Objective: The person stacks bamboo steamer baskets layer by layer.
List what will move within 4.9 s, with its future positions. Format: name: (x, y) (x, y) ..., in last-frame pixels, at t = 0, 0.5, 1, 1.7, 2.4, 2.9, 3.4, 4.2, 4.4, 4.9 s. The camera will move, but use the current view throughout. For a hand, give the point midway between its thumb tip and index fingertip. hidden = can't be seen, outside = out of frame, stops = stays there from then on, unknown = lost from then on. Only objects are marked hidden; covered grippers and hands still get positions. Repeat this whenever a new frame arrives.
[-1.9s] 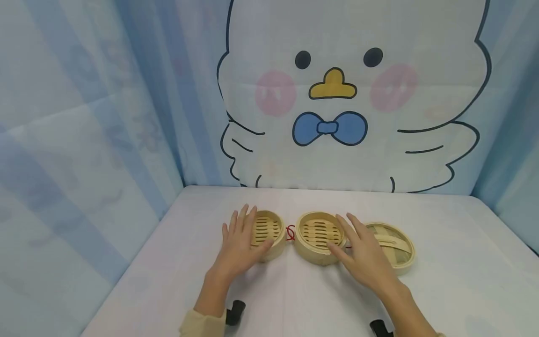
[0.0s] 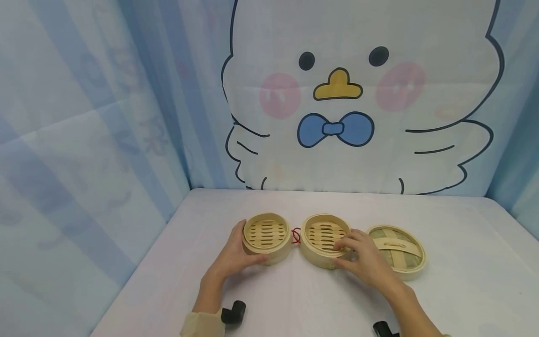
bamboo steamer basket with red handles: (326, 240) (326, 239) (327, 233) (321, 222) (311, 218) (303, 216) (292, 212) (272, 215) (269, 217) (264, 221)
right hand: (334, 256) (334, 253) (334, 249) (331, 237) (321, 233) (313, 230) (303, 226) (280, 229) (277, 230) (273, 234)

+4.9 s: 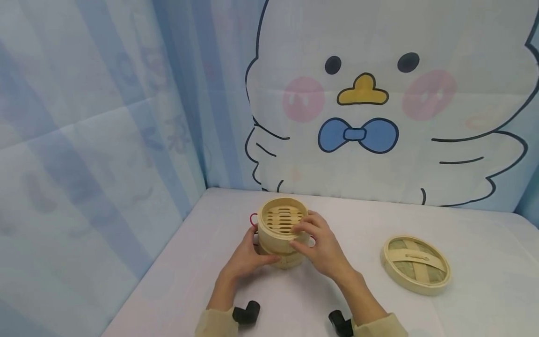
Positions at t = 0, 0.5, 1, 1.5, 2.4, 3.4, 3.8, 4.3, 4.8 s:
left hand: (271, 239) (272, 239) (272, 238) (272, 238) (268, 236) (267, 227) (268, 226) stops
right hand: (292, 238) (289, 240) (287, 240) (286, 240) (298, 229) (346, 222) (363, 222) (372, 225) (381, 233)

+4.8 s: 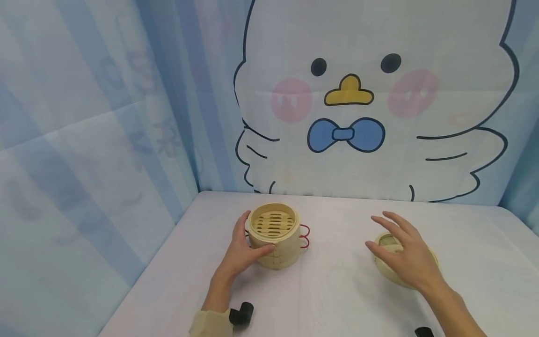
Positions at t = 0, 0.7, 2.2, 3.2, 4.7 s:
right hand: (370, 230) (382, 234) (403, 243) (401, 250) (401, 250)

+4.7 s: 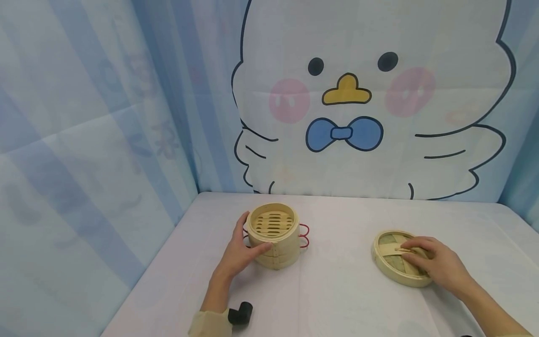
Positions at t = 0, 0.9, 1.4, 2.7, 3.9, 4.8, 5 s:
woven bamboo steamer lid: (404, 256) (403, 250) (399, 239) (364, 222) (322, 208) (289, 207) (283, 207)
right hand: (401, 248) (402, 240) (399, 229) (367, 215) (325, 204) (294, 203) (288, 203)

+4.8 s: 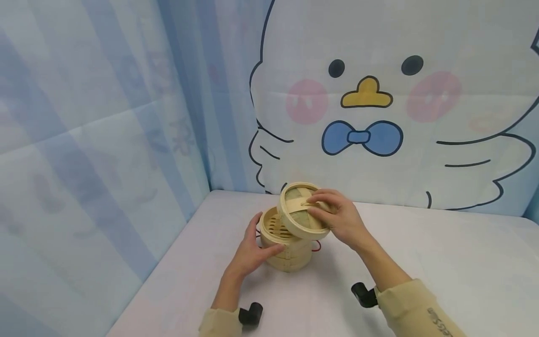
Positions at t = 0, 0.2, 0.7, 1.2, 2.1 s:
woven bamboo steamer lid: (305, 210) (299, 210) (288, 212) (285, 217) (284, 219)
right hand: (310, 206) (304, 205) (291, 208) (287, 211) (284, 211)

